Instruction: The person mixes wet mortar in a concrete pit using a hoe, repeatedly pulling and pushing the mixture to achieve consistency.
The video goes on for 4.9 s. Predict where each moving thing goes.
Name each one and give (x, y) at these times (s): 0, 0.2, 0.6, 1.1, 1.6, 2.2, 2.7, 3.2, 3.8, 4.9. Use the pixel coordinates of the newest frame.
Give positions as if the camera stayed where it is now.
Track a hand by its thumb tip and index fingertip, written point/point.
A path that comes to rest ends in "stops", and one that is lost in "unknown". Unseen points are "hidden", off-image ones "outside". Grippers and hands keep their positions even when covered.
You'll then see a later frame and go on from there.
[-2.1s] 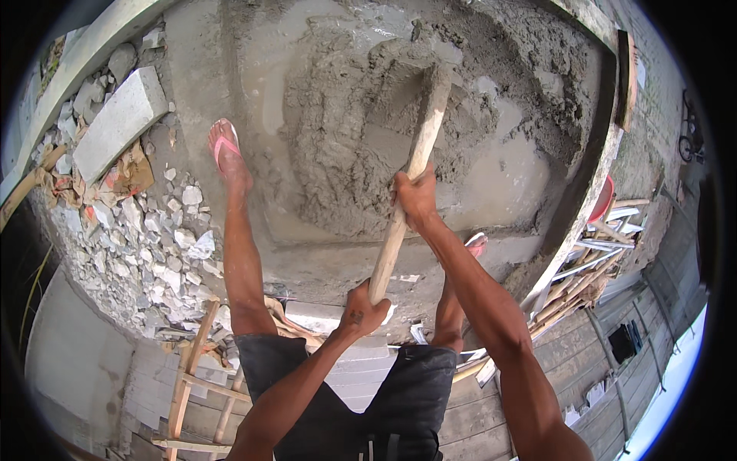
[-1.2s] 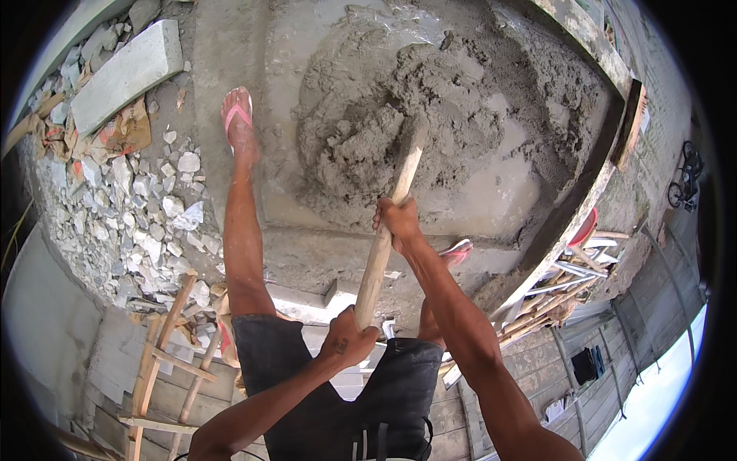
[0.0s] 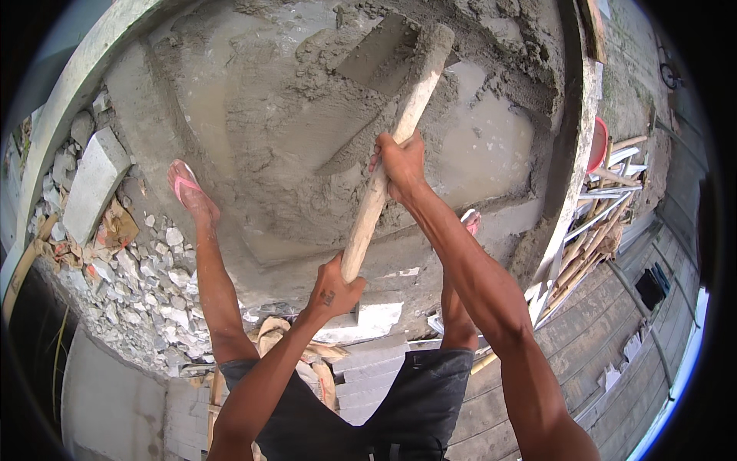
wooden-handled hoe: (403, 133) (435, 60) (371, 188) (330, 292) (386, 174) (498, 63) (458, 96) (381, 219) (537, 96) (376, 249)
left hand: (357, 275)/(352, 257) (405, 187)/(396, 179) (368, 312)/(353, 302) (204, 323)/(205, 303) (359, 304)/(353, 292) (466, 141)/(461, 136) (441, 192)/(437, 192) (316, 308)/(314, 293) (495, 166)/(486, 160) (297, 327)/(295, 316)
right hand: (377, 134)/(388, 128) (415, 48)/(432, 49) (362, 183)/(366, 184) (297, 278)/(303, 269) (376, 174)/(381, 173) (490, 46)/(488, 55) (445, 83)/(445, 91) (360, 220)/(367, 215) (532, 82)/(532, 88) (347, 257)/(353, 251)

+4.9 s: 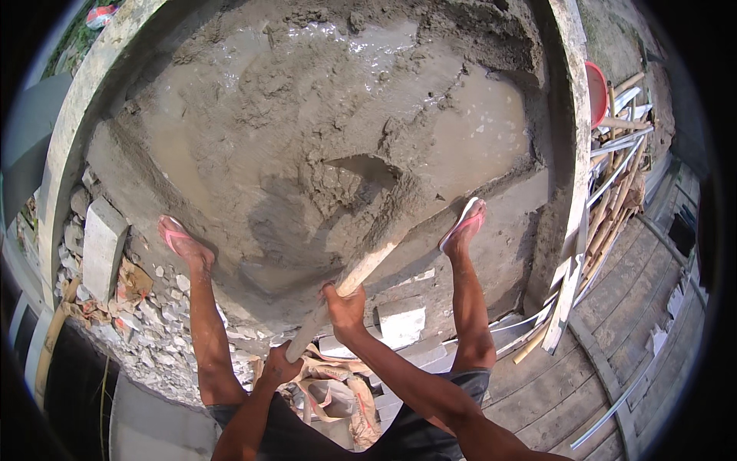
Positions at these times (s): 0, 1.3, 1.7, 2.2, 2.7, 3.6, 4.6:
wooden-handled hoe: (363, 267) (468, 68) (420, 131) (313, 264) (356, 200) (410, 213) (377, 172)
left hand: (300, 356)/(297, 345) (444, 165)/(430, 161) (385, 236)/(375, 231) (226, 329)/(225, 313) (309, 322)/(302, 311) (370, 305)/(355, 295) (353, 308)/(348, 304)
right hand: (326, 284)/(331, 277) (459, 58)/(459, 65) (408, 114)/(410, 120) (291, 255)/(293, 255) (343, 190)/(346, 196) (402, 194)/(402, 198) (360, 170)/(369, 170)

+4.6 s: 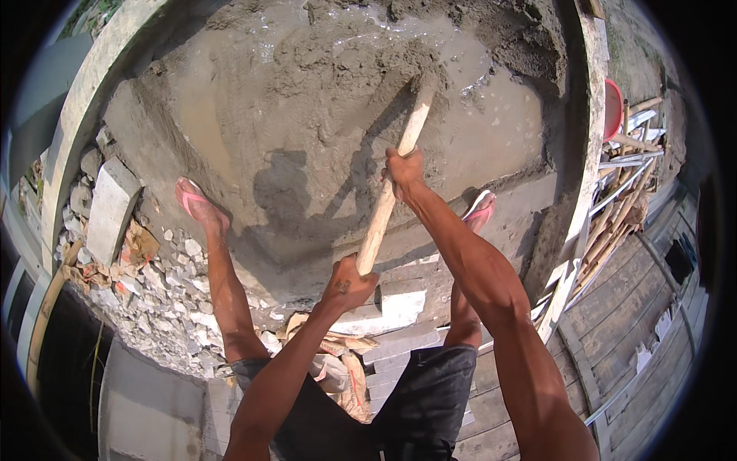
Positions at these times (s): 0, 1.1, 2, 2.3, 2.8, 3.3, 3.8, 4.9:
wooden-handled hoe: (403, 156) (347, 268) (419, 97) outside (355, 63) (378, 207) (371, 40) (363, 172)
left hand: (370, 280)/(364, 277) (243, 337)/(239, 322) (373, 235)/(367, 217) (365, 91)/(361, 82) (343, 179)/(334, 169) (349, 319)/(345, 306) (333, 150)/(322, 130) (351, 289)/(341, 280)
right hand: (386, 151)/(393, 152) (322, 263)/(323, 262) (400, 92)/(412, 86) outside (347, 49)/(351, 52) (351, 217)/(353, 218) (369, 24)/(373, 26) (344, 178)/(348, 176)

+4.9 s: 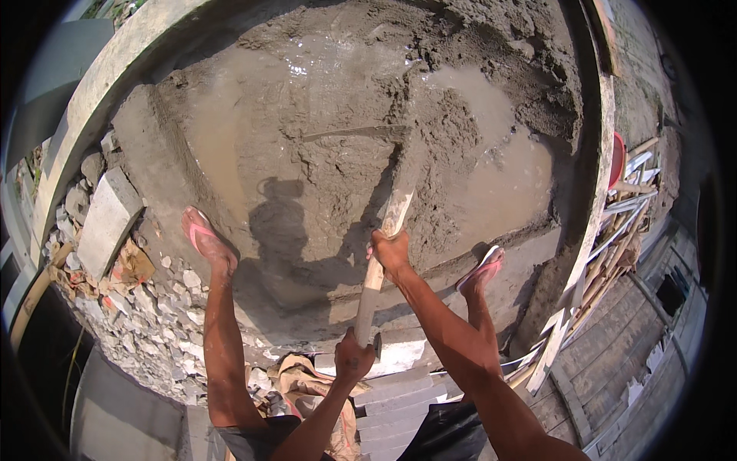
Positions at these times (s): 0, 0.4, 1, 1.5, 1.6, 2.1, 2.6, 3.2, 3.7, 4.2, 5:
wooden-handled hoe: (389, 228) (412, 279) (454, 101) (423, 210) (410, 234) (489, 242) (462, 225) (366, 354) (457, 227) (491, 249) (399, 307)
left hand: (368, 345)/(357, 334) (380, 365)/(371, 355) (421, 193)/(412, 182) (385, 315)/(377, 302) (376, 340)/(367, 327) (441, 345)/(436, 333) (422, 325)/(410, 323) (241, 394)/(239, 376) (410, 340)/(399, 330) (465, 320)/(450, 313) (330, 398)/(321, 377)
right hand: (370, 232)/(373, 231) (408, 278)/(408, 277) (445, 84)/(446, 90) (413, 204)/(413, 208) (403, 234)/(403, 238) (493, 233)/(497, 235) (449, 205)/(449, 209) (350, 340)/(346, 342) (446, 212)/(451, 211) (482, 225)/(481, 229) (397, 279)/(395, 281)

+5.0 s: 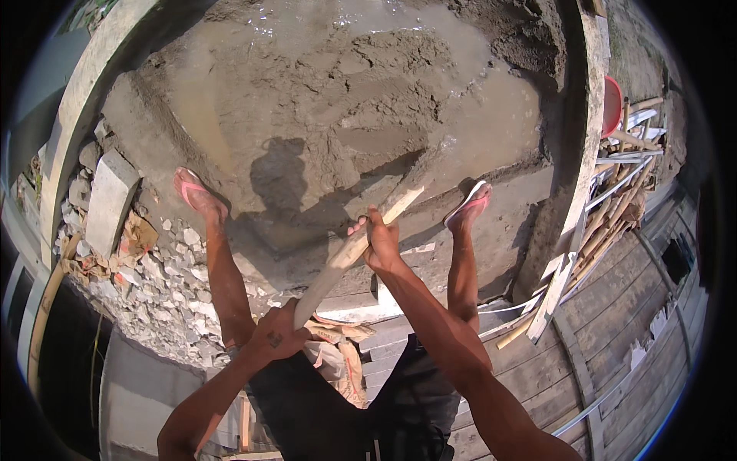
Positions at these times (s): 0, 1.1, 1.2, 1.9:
wooden-handled hoe: (368, 233) (314, 160) (315, 166) (316, 282)
left hand: (305, 325)/(298, 306) (374, 269)/(374, 275) (370, 285)/(368, 289) (221, 323)/(222, 303)
right hand: (366, 205)/(365, 208) (310, 159)/(320, 159) (311, 168)/(320, 169) (303, 273)/(304, 270)

